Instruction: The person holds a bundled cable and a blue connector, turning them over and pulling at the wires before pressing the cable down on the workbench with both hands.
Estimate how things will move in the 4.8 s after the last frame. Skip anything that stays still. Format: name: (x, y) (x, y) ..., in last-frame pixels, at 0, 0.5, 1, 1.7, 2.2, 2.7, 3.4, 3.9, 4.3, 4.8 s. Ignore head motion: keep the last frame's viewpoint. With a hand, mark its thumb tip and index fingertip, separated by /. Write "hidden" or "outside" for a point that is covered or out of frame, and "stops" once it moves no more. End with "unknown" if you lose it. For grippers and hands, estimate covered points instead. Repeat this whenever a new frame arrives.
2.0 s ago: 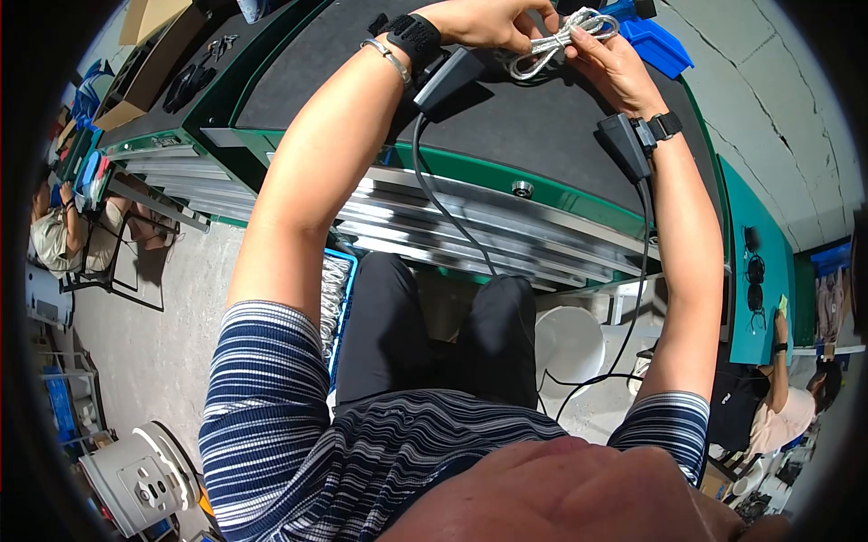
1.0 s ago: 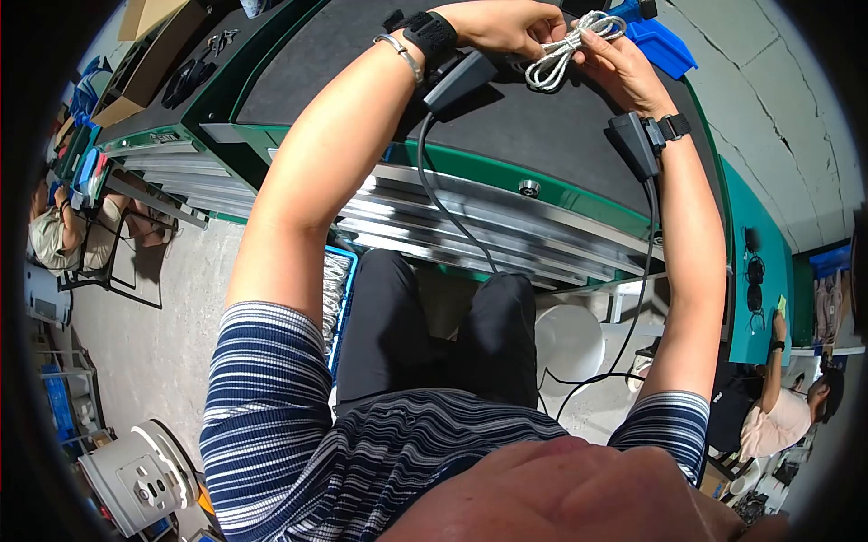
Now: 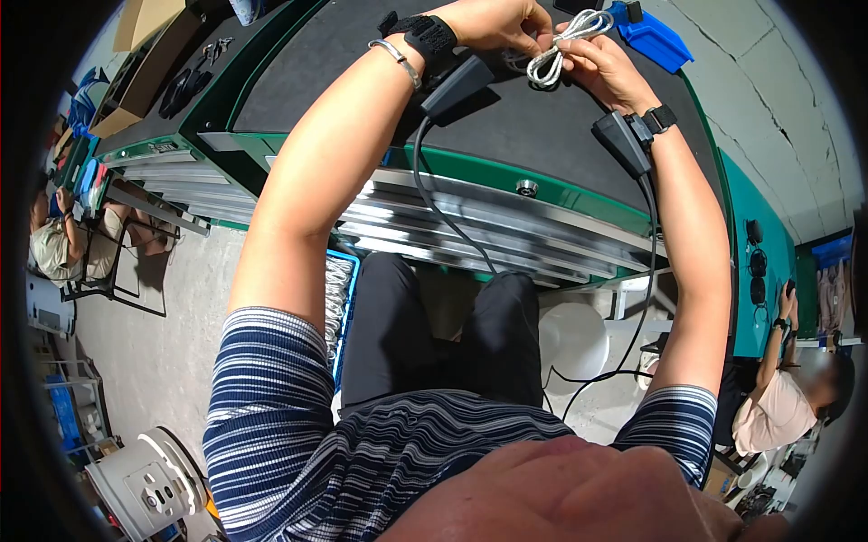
bundled white cable with blue connector: (564, 41) (566, 38) (568, 32) (585, 18) (576, 22) (580, 26) (578, 21) (589, 21) (587, 22) (583, 14)
left hand: (544, 49)/(537, 42) (535, 50)/(528, 42) (546, 52)/(529, 42) (566, 55)/(564, 25) (568, 72)/(558, 71) (568, 71)/(555, 69) (564, 44)/(550, 46) (580, 42)/(575, 35) (580, 42)/(574, 36) (575, 27)/(564, 32)
right hand: (559, 41)/(550, 37) (563, 40)/(551, 33) (566, 32)/(565, 20) (577, 20)/(574, 15) (593, 7)/outside (596, 16)/(569, 14) (593, 10)/(576, 10) (595, 3)/(580, 13) (598, 1)/(588, 10) (612, 1)/outside

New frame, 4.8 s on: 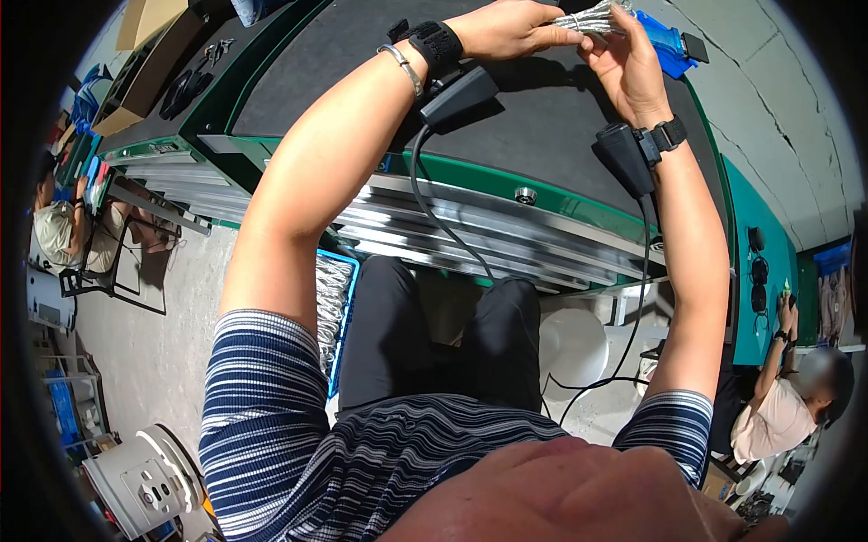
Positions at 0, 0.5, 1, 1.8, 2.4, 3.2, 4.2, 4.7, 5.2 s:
bundled white cable with blue connector: (589, 20) (591, 26) (592, 18) (585, 31) (589, 46) (580, 44) (574, 30) (570, 25) (575, 21)
left hand: (581, 33)/(569, 38) (582, 39)/(558, 54) (577, 23)/(552, 48) (583, 51)/(578, 53) (586, 50)/(599, 76) (582, 54)/(580, 77) (581, 52)/(580, 67) (574, 40)/(564, 55) (576, 32)/(567, 50)
right hand: (618, 7)/(600, 5) (611, 10)/(603, 11) (608, 17)/(598, 16) (606, 14)/(599, 20) (619, 20)/(596, 27) (596, 16)/(582, 35) (591, 11)/(566, 27) (585, 11)/(565, 20) (588, 9)/(569, 17)

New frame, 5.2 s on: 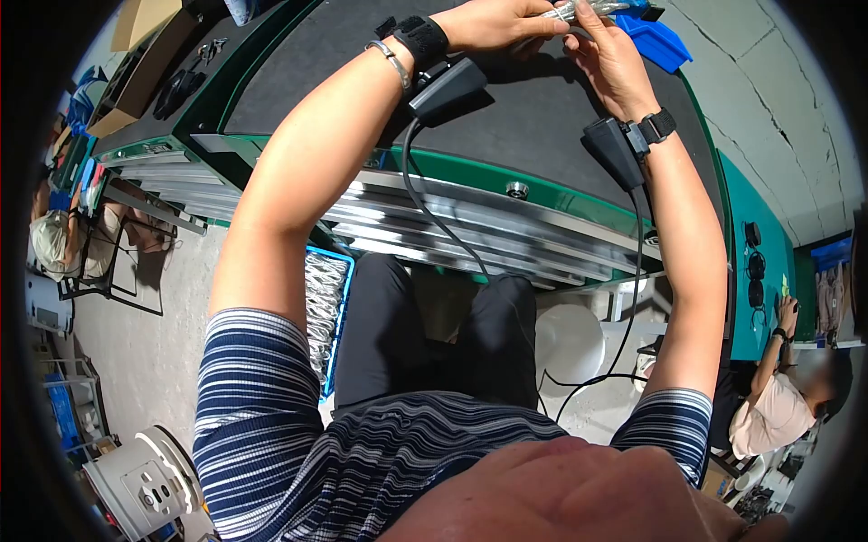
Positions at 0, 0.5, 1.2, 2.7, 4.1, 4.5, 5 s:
bundled white cable with blue connector: (567, 14) (574, 16) (560, 21) (565, 21) (567, 36) (560, 14) (542, 15)
left hand: (567, 24)/(559, 43) (555, 25)/(546, 13) (545, 29)/(531, 19) (552, 31)/(535, 41) (551, 64)/(540, 52) (534, 40)/(517, 26) (514, 28)/(500, 11)
right hand: (580, 1)/(561, 10) outside/(578, 4) (575, 23)/(562, 11) (569, 25)/(553, 12) (618, 9)/(591, 24) (623, 11)/(593, 17) (622, 18)/(590, 23)

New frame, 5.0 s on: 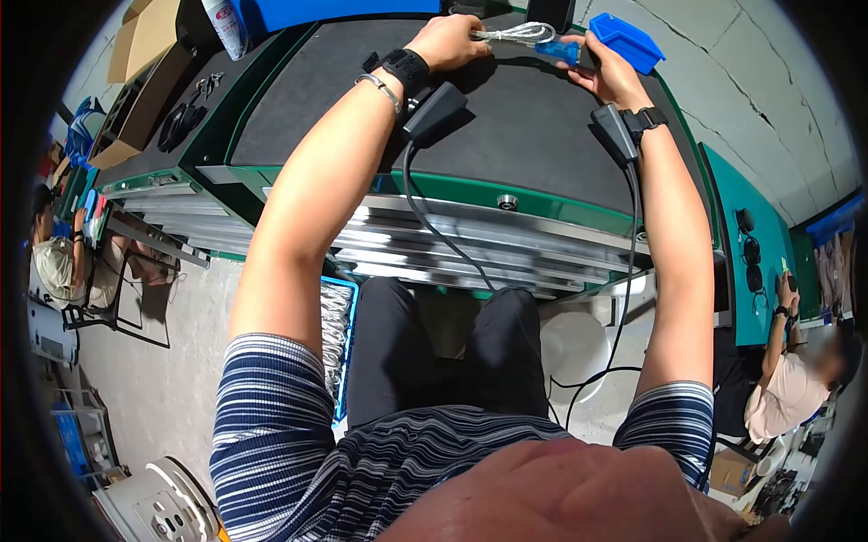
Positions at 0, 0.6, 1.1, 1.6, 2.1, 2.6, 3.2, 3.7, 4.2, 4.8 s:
bundled white cable with blue connector: (517, 35) (511, 49) (512, 56) (512, 77) (515, 63) (517, 63) (522, 87) (527, 116) (533, 126) (531, 133)
left hand: (492, 50)/(478, 35) (481, 61)/(474, 44) (485, 67)/(473, 48) (484, 83)/(476, 63) (492, 72)/(485, 54) (491, 69)/(483, 60) (492, 99)/(473, 73) (489, 134)/(479, 88) (485, 150)/(479, 104) (484, 155)/(472, 104)
right hand: (590, 29)/(562, 37) (571, 44)/(558, 51) (567, 58)/(560, 60) (551, 78)/(550, 75) (567, 69)/(570, 45) (550, 89)/(554, 59) (580, 108)/(580, 91) (543, 153)/(565, 113) (555, 158)/(575, 117) (564, 168)/(586, 129)

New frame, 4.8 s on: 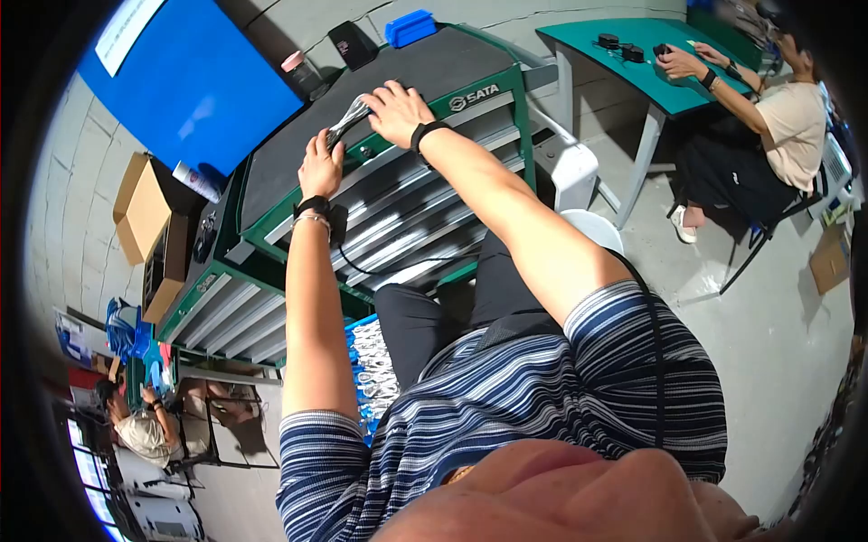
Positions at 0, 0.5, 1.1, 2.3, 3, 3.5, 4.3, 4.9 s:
left hand: (341, 144)/(324, 130) (346, 131)/(326, 117) (342, 128)/(330, 127) (345, 126)/(332, 126) (346, 129)/(333, 130) (344, 130)/(332, 131) (346, 133)/(341, 138) (345, 132)/(331, 135)

